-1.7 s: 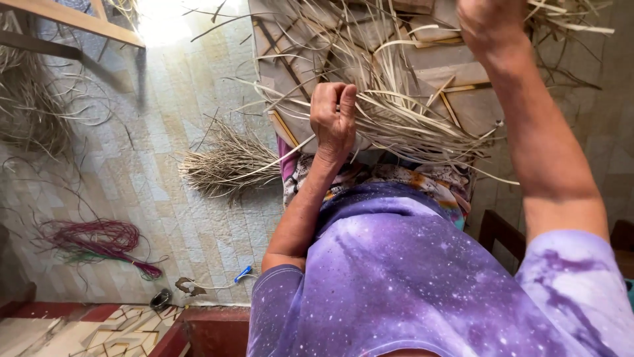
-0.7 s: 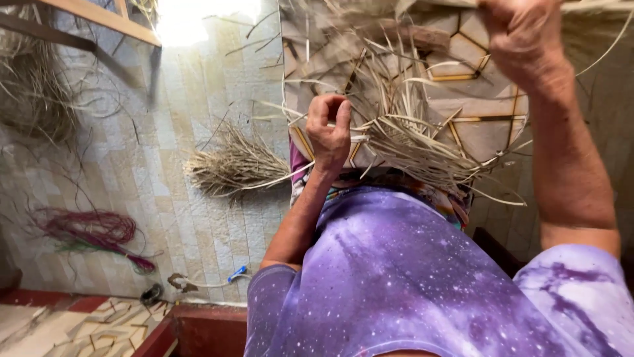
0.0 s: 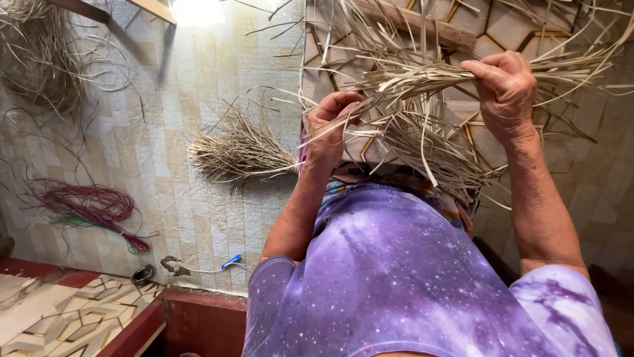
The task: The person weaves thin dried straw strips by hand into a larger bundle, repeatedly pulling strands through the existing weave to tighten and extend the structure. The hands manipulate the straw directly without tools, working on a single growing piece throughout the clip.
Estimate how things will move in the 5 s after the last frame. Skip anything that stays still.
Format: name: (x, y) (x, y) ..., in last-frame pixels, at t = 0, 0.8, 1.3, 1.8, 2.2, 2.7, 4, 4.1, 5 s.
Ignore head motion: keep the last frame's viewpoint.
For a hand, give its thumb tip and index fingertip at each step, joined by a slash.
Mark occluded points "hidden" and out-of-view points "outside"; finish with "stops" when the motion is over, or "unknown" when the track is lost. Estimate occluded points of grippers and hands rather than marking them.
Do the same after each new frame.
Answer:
loose bundle of straw strips: (490, 72) (480, 83) (474, 82) (476, 81) (487, 72) (483, 65) (485, 72) (492, 70) (589, 72)
single thin straw strip: hidden hidden hidden (349, 115) (289, 102) hidden hidden hidden hidden
left hand: (357, 104)/(357, 98) (345, 121)/(347, 114) (343, 129)/(345, 124) (331, 115)/(335, 111) (248, 106)/(250, 104) (288, 138)/(294, 134) (321, 90)/(323, 88) (277, 95)/(280, 94) (304, 137)/(319, 137)
right hand: (471, 68)/(465, 63) (471, 77)/(464, 75) (466, 77)/(460, 73) (468, 77)/(460, 73) (484, 73)/(476, 66) (477, 68)/(471, 61) (470, 66)/(465, 65) (476, 64)/(470, 63) (452, 63)/(452, 80)

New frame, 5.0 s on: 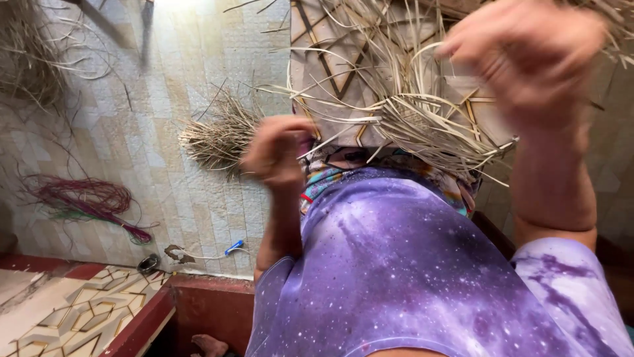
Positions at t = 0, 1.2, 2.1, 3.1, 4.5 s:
single thin straw strip: hidden (387, 93) (405, 122) (448, 120) (473, 108)
left hand: (290, 134)/(307, 132) (290, 111)/(288, 122) (365, 119)/(363, 119) (410, 136)/(412, 124) (248, 100)/(248, 84)
right hand: (453, 42)/(453, 62) (471, 77)/(459, 81) (556, 67)/(547, 41) (411, 127)/(418, 125) (473, 104)/(481, 99)

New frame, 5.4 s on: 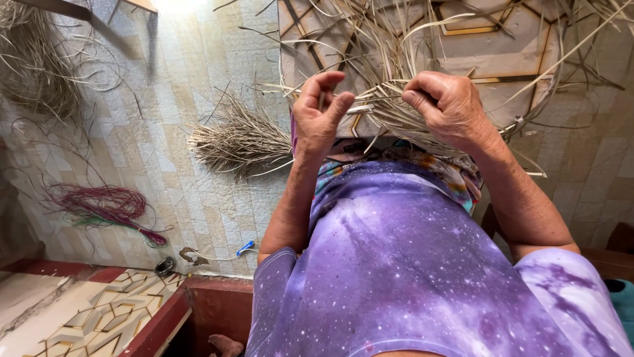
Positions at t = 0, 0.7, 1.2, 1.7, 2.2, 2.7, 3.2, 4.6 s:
partly woven straw piece: (401, 101) (401, 101) (401, 101) (401, 101) (401, 101) (401, 101) (400, 108) (388, 121)
single thin straw strip: (475, 107) (484, 122) (421, 73) (373, 100) (443, 47) (416, 81) (380, 93) (454, 104)
left hand: (352, 95)/(343, 78) (388, 117)/(385, 122) (285, 119)/(280, 127) (325, 109)/(324, 119) (347, 87)/(334, 70) (390, 84)/(374, 89) (367, 89)/(360, 90) (360, 105)/(356, 112)
right hand: (403, 90)/(403, 97) (392, 108)/(388, 112) (538, 45)/(528, 46) unknown

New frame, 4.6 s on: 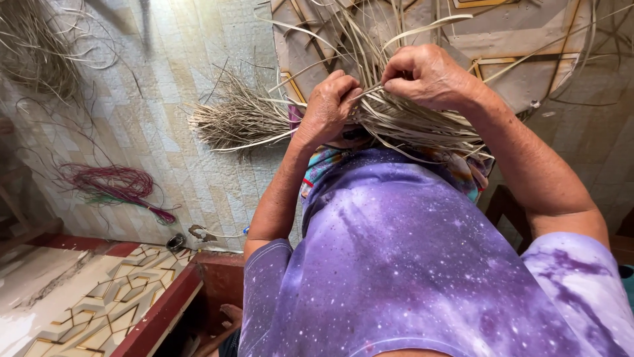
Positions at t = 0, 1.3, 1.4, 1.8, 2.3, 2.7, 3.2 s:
partly woven straw piece: (391, 107) (400, 109) (399, 110) (397, 112) (397, 117) stops
left hand: (361, 89)/(357, 97) (367, 91)/(364, 97) (367, 92)/(364, 99) (367, 93)/(365, 99) (371, 92)/(367, 102) (372, 98)/(370, 102) (367, 102)/(368, 104)
right hand: (389, 86)/(384, 88) (383, 85)/(384, 84) (383, 87)/(383, 87) (378, 85)/(382, 84) (387, 88)/(387, 91) (388, 88)/(389, 93) (382, 98)/(381, 95)

